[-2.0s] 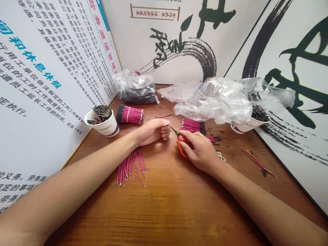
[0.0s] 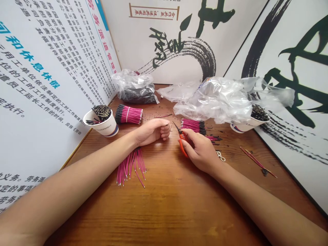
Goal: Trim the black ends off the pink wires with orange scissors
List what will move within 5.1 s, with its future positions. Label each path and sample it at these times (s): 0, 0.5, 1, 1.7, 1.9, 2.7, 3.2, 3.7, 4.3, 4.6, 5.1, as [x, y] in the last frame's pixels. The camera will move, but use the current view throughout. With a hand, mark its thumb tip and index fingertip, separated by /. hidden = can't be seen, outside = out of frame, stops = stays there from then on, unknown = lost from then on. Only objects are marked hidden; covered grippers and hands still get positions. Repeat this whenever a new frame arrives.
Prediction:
orange-handled scissors: [181, 136] [184, 134] [187, 129] [184, 130] [184, 130] [184, 130] [184, 131] [184, 131] [186, 134] stops
left hand: [172, 122]/[160, 130] [171, 119]/[165, 127] [173, 126]/[174, 127] [171, 121]/[173, 124] [171, 121]/[173, 125] [171, 121]/[173, 126] [171, 121]/[172, 127] [171, 121]/[172, 125] [172, 123]/[173, 125] [173, 124]/[174, 128] [172, 125]/[174, 131]
right hand: [181, 140]/[178, 134] [182, 139]/[181, 131] [186, 134]/[187, 125] [185, 134]/[182, 123] [185, 134]/[181, 123] [186, 135]/[180, 125] [184, 136]/[181, 124] [184, 136]/[180, 125] [182, 138]/[184, 133] [183, 139]/[184, 134] [182, 140]/[182, 136]

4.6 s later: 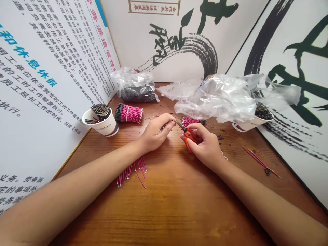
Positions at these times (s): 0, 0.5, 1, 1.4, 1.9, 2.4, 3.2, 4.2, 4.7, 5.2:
left hand: [175, 123]/[176, 127] [174, 124]/[175, 130] [173, 124]/[174, 131] [173, 124]/[173, 131] [174, 126]/[170, 133] [174, 126]/[172, 132] [178, 126]/[180, 128] [174, 125]/[179, 127] [174, 126]/[176, 132] [174, 126]/[176, 132]
right hand: [184, 138]/[186, 133] [183, 140]/[183, 135] [182, 140]/[183, 135] [183, 140]/[183, 135] [182, 141]/[183, 136] [180, 142]/[184, 141] [186, 141]/[184, 138] [185, 143]/[183, 139] stops

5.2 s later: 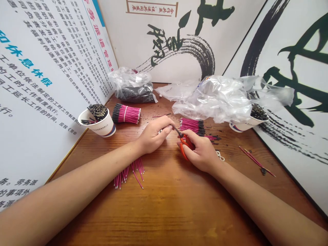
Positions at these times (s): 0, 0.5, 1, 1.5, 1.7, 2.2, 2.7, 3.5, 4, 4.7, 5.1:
left hand: [172, 127]/[174, 133] [172, 127]/[175, 133] [172, 127]/[175, 133] [172, 127]/[175, 133] [172, 127]/[175, 133] [172, 128]/[175, 133] [172, 127]/[175, 133] [167, 121]/[171, 127] [170, 124]/[171, 131] [171, 126]/[175, 134] [171, 127]/[177, 134]

